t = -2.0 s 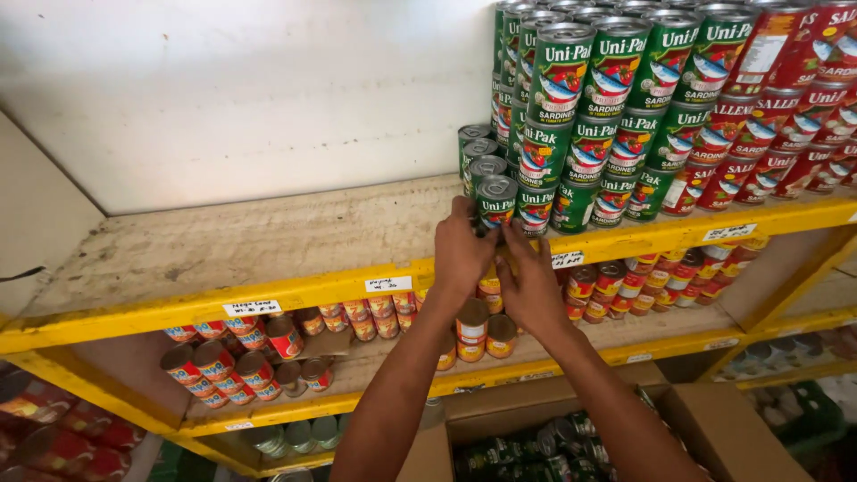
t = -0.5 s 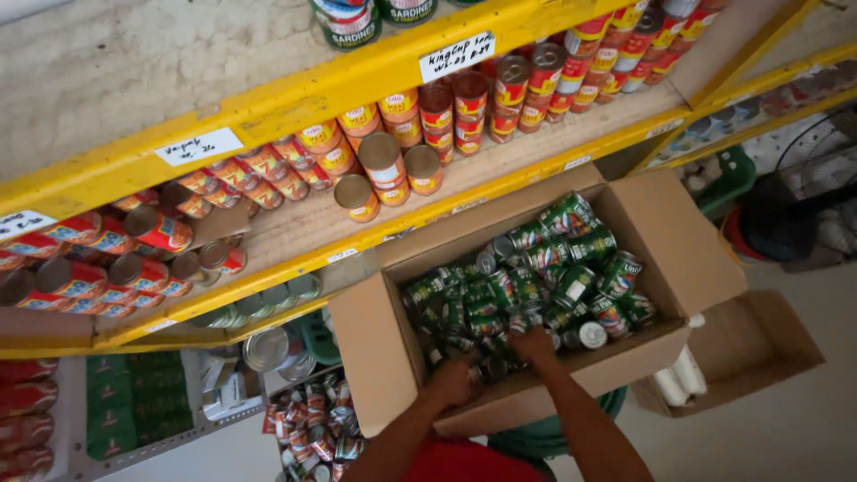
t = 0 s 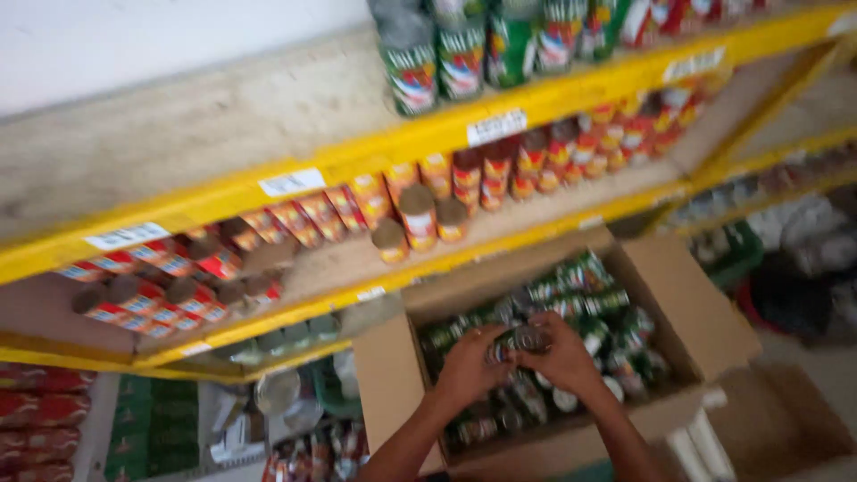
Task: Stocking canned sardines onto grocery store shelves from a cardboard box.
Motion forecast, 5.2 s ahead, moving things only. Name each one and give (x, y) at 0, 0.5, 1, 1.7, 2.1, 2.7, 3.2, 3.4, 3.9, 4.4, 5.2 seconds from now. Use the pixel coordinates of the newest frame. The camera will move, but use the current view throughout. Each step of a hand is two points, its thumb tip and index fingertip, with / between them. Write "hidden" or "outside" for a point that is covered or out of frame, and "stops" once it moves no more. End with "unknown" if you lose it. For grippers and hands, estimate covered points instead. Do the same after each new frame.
green Uni-Pak sardine can: (516, 344) (380, 173) (328, 53) (349, 1) (348, 1) (342, 15) stops
green Uni-Pak sardine can: hidden hidden hidden hidden hidden hidden hidden (501, 407) hidden hidden (345, 83)
left hand: (511, 367)/(511, 341) (398, 204)/(355, 155) (339, 69)/(319, 48) (359, 22)/(333, 9) (362, 23)/outside (337, 72)/(290, 32) (435, 284)/(427, 275) (497, 410)/(495, 400) (493, 426)/(495, 414) (471, 415)/(472, 401) (358, 100)/(309, 56)
right hand: (514, 355)/(530, 324) (410, 240)/(428, 169) (356, 131)/(343, 61) (350, 76)/(356, 17) (351, 86)/(367, 21) (355, 104)/(369, 54) (451, 318)/(442, 288) (499, 408)/(495, 396) outside/(488, 470) unknown

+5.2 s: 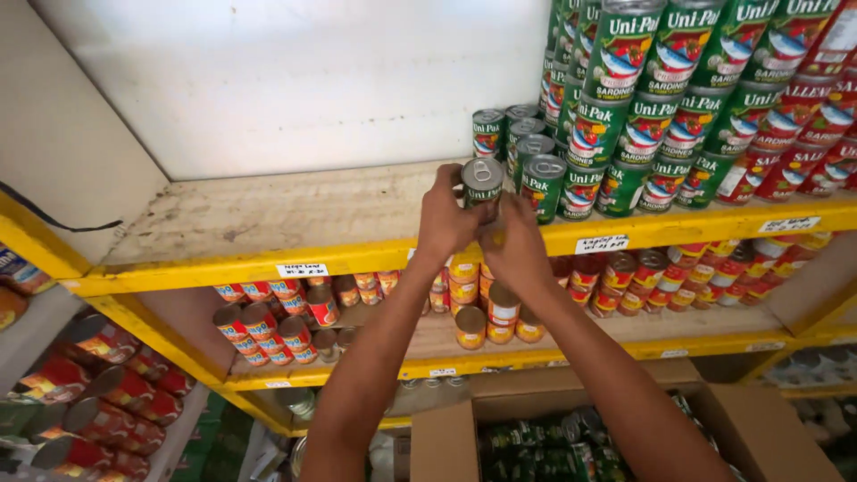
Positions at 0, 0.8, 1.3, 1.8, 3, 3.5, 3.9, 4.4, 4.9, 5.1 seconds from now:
green Uni-Pak sardine can: (482, 189) (498, 144) (495, 140) hidden hidden (516, 142) stops
green Uni-Pak sardine can: hidden hidden hidden hidden hidden (591, 434) (566, 294) (506, 203) (507, 183) (509, 169)
left hand: (493, 203)/(463, 168) (494, 162)/(476, 148) (491, 161)/(474, 143) unknown
right hand: (485, 232)/(505, 190) (486, 193)/(493, 158) (481, 204)/(502, 154) (535, 367)/(535, 334) outside (607, 460)/(599, 464) (566, 324)/(587, 279) (511, 229)/(518, 181) (516, 213)/(526, 184) (513, 214)/(521, 186)

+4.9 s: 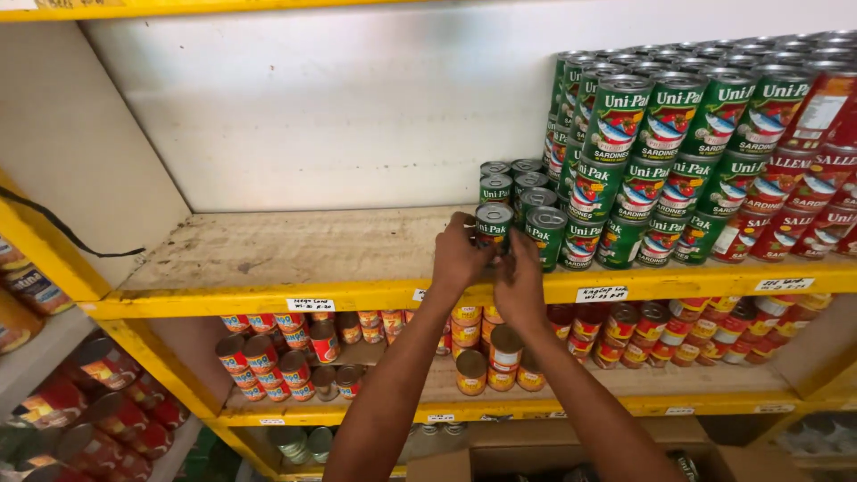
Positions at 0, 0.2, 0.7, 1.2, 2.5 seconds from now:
green Uni-Pak sardine can: (493, 228) (495, 214) (495, 208) (498, 212) hidden
left hand: (497, 244)/(477, 220) (498, 232)/(477, 216) (494, 223)/(482, 211) (499, 251)/(480, 227) outside
right hand: (502, 257)/(513, 229) (500, 257)/(508, 230) (500, 252)/(500, 223) (539, 442)/(540, 421) outside

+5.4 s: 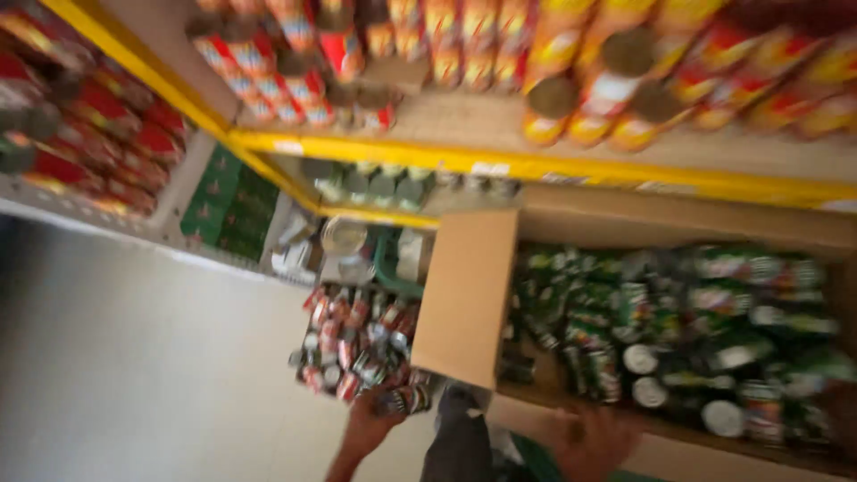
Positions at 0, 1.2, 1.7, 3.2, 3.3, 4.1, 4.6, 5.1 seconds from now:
dark green Sallen sardine can: (403, 399) outside outside outside stops
green Uni-Pak sardine can: hidden hidden hidden hidden hidden hidden (598, 320) (713, 68)
left hand: (400, 416)/(390, 390) outside outside (567, 346)/(563, 318) (565, 339)/(558, 313) (566, 313)/(540, 305) (587, 331)/(609, 286) (666, 147)/outside
right hand: (564, 408)/(577, 427) outside (613, 27)/outside (657, 398)/(675, 393) (665, 399)/(678, 394) (640, 398)/(652, 399) (597, 360)/(625, 318) (670, 165)/(738, 59)

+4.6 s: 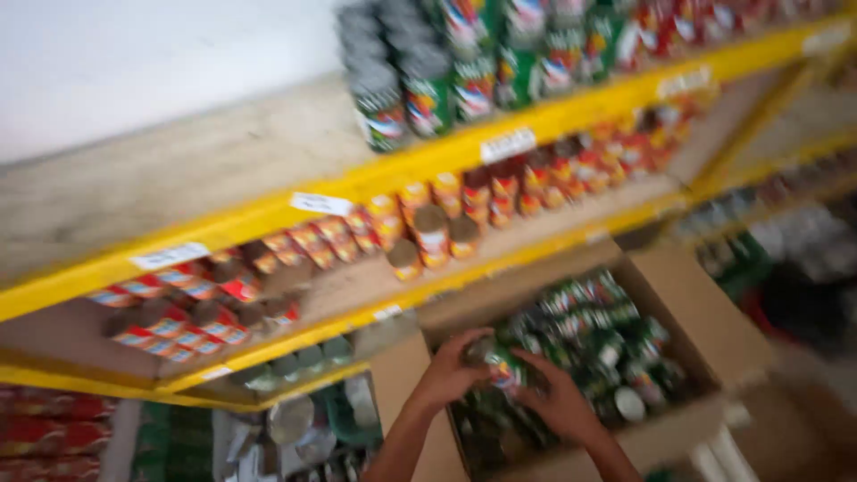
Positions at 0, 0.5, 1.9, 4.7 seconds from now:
green Uni-Pak sardine can: (499, 364) (418, 246) (293, 51) (303, 42)
left hand: (494, 376)/(493, 337) (434, 273)/(413, 207) (336, 82)/(302, 57) unknown
right hand: (514, 394)/(517, 354) (452, 271)/(456, 216) (358, 38)/(352, 27) (520, 374)/(518, 374)

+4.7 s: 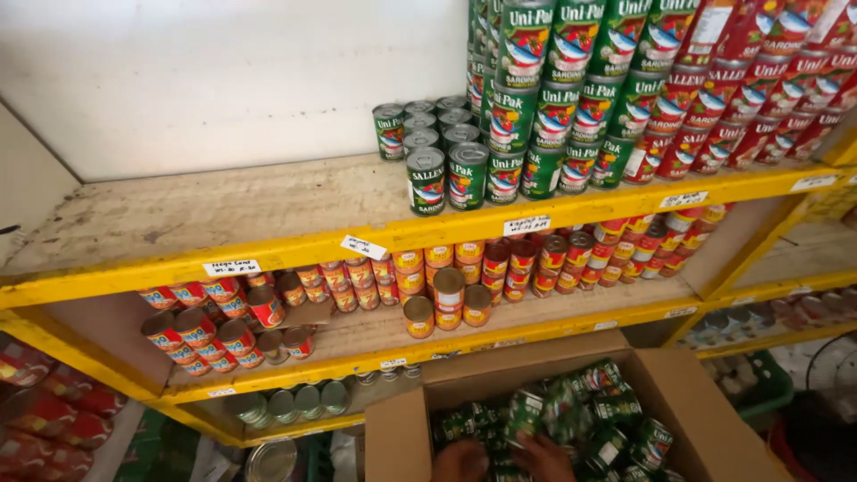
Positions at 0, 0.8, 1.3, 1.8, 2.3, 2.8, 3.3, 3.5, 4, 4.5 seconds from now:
green Uni-Pak sardine can: (524, 416) (450, 247) (387, 206) (384, 191) (390, 151) (408, 130) (412, 148) stops
right hand: (521, 431)/(519, 432) (456, 289)/(470, 252) (418, 211)/(403, 211) (421, 171)/(401, 184) (393, 163)/(398, 155) (392, 149)/(399, 142) (417, 237)/(420, 201) (491, 337)/(486, 317) outside/(532, 472) outside/(518, 462)

